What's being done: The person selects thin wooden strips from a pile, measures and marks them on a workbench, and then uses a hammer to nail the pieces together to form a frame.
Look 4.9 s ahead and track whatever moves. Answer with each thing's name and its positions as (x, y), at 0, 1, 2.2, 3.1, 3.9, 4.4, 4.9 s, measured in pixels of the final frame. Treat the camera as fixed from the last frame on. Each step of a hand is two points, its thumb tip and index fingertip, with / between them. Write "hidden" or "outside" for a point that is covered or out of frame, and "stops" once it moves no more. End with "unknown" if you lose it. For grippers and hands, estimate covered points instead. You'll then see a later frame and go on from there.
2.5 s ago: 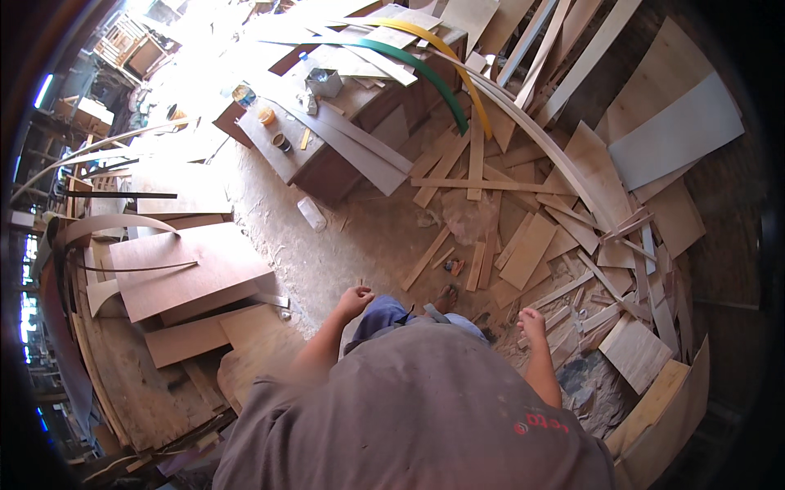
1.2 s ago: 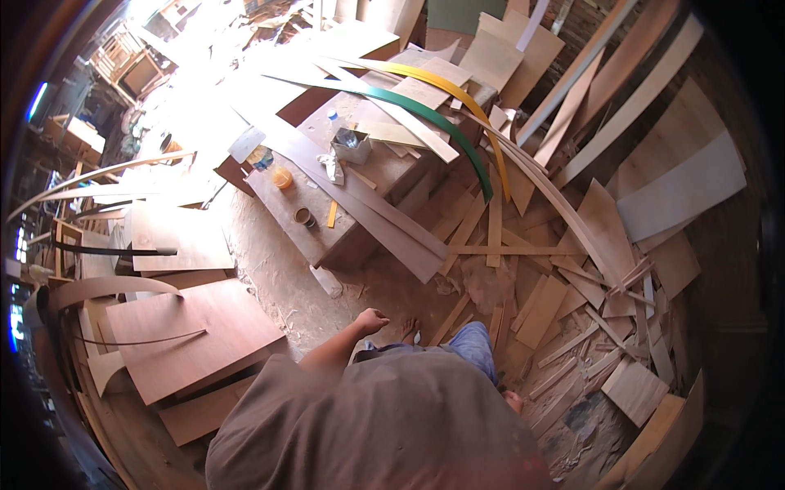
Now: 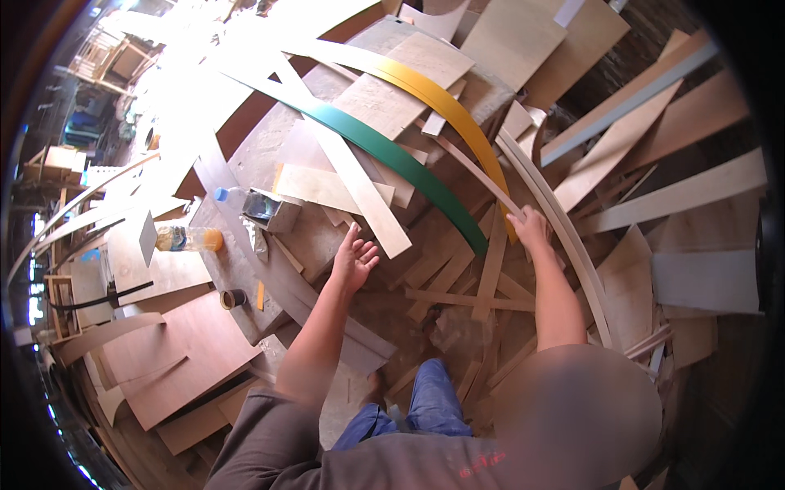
long thin wooden strip: (460, 157) (488, 226) (492, 371) outside outside outside outside
left hand: (354, 226)/(362, 242) (378, 218)/(377, 210) (486, 387)/(487, 383) outside outside outside outside
right hand: (512, 217)/(524, 213) (593, 384)/(591, 397) outside outside outside outside outside

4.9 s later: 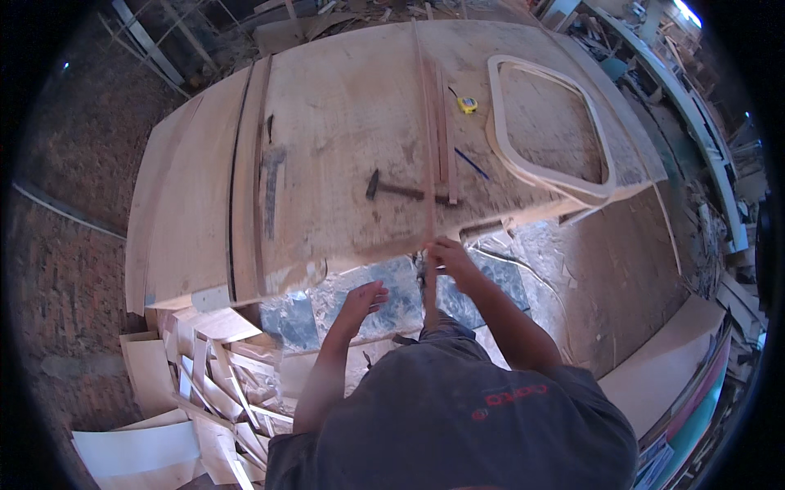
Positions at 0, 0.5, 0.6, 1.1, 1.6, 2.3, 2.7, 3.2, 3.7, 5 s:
long thin wooden strip: (429, 178) (368, 148) (366, 161) (375, 180) (366, 169) (363, 160) stops
yellow tape measure: (467, 105) (467, 105) (462, 109) (468, 113) (433, 175) (352, 244) (348, 232) (306, 264) (341, 245) (326, 289)
left hand: (376, 284)/(381, 285) (341, 280)/(335, 280) (338, 318)/(332, 319) (331, 357)/(320, 360) (322, 309)/(310, 305) (371, 243)/(358, 240) (359, 235)/(352, 241) (319, 305)/(320, 315) (343, 242)/(341, 256) (333, 287)/(332, 303)
right hand: (429, 250)/(423, 252) (461, 125)/(462, 108) (466, 118)/(464, 102) (468, 122)/(468, 107) (441, 166)/(430, 171) (358, 235)/(360, 230) (364, 199)/(362, 194) (450, 58)/(448, 56) (349, 222)/(349, 234) (376, 120)/(376, 124)

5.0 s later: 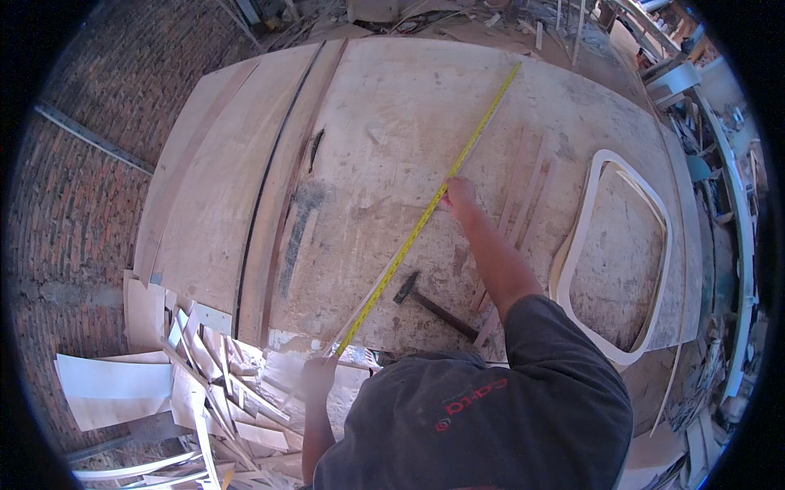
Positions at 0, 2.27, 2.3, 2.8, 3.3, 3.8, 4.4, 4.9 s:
yellow tape measure: (326, 365) (334, 355) (334, 355) (335, 357) (334, 357) (335, 356) (338, 357) (363, 353)
left hand: (335, 357)/(329, 367) (340, 351)/(334, 359) (340, 351)/(334, 359) (342, 353)/(336, 361) (344, 352)/(337, 359) (344, 351)/(338, 358) (347, 351)/(344, 357) (370, 349)/(367, 351)
right hand: (445, 179)/(444, 184) (452, 175)/(456, 178) (453, 175)/(456, 178) (451, 178)/(454, 179) (452, 178)/(456, 180) (440, 186)/(442, 181) (415, 229)/(416, 225) (418, 226)/(419, 222)

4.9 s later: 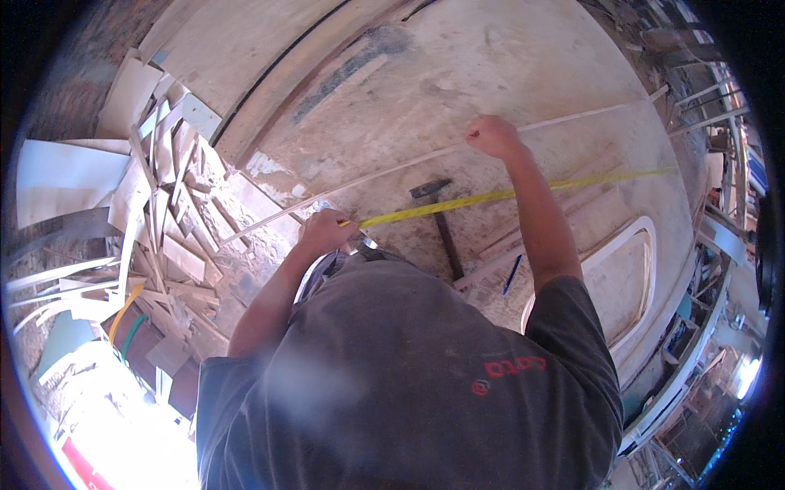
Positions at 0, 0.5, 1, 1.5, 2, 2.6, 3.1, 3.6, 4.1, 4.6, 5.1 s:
yellow tape measure: (342, 225) (322, 239) (261, 260) (289, 221) (304, 213) (212, 264) (205, 260) (204, 266) (270, 255) (377, 281) (391, 289)
left hand: (353, 225)/(346, 225) (335, 239)/(326, 242) (273, 258)/(270, 259) (297, 222)/(294, 223) (311, 214)/(302, 212) (219, 261)/(215, 261) (211, 258)/(208, 258) (219, 264)/(215, 268) (279, 254)/(278, 255) (393, 267)/(384, 269) (411, 277)/(399, 277)
right hand: (472, 140)/(474, 137) (473, 138)/(474, 137) (476, 138)/(477, 136) (480, 139)/(479, 134) (461, 145)/(467, 141) (474, 141)/(480, 139) (484, 139)/(486, 140) (484, 150)/(486, 148) (404, 198)/(403, 200) (510, 206)/(509, 210) (521, 205)/(523, 210)

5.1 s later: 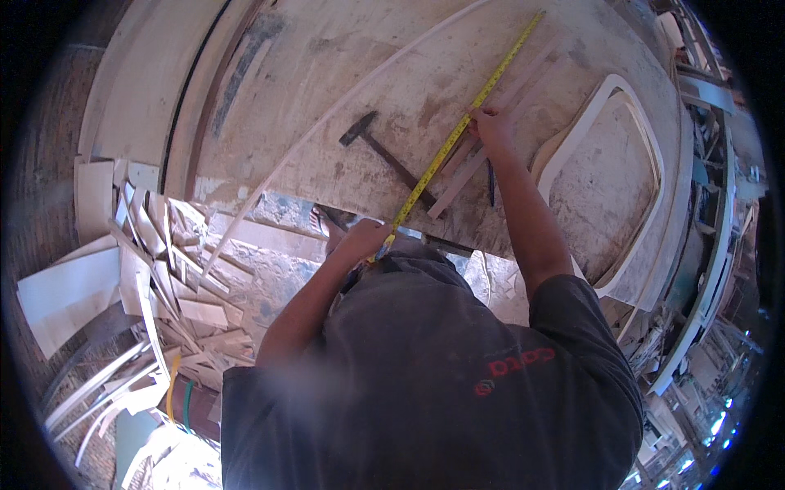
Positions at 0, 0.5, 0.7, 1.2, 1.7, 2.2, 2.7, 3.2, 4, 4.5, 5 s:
yellow tape measure: (374, 250) (376, 250) (375, 250) (365, 229) (338, 240) (319, 248) (305, 244) (264, 245) (240, 254) (252, 243) (270, 220)
short thin wooden strip: (489, 104) (489, 104) (489, 104) (489, 104) (489, 104) (483, 96) (489, 92) (464, 88) (369, 110) (382, 105) (459, 91)
left hand: (389, 230)/(381, 235) (388, 226)/(382, 234) (386, 224)/(380, 231) (368, 213)/(368, 216) (338, 223)/(347, 226) (313, 226)/(320, 226) (303, 223)/(311, 225) (263, 229)/(271, 234) (239, 236)/(248, 239) (252, 230)/(258, 229) (270, 208)/(279, 212)
right hand: (469, 109)/(474, 114) (468, 105)/(474, 112) (468, 106)/(472, 111) (387, 178)/(389, 180) (420, 150)/(421, 148) (452, 133)/(462, 121) (450, 132)/(469, 113) (414, 137)/(423, 128) (304, 178)/(315, 169) (321, 177)/(330, 170) (422, 138)/(427, 138)

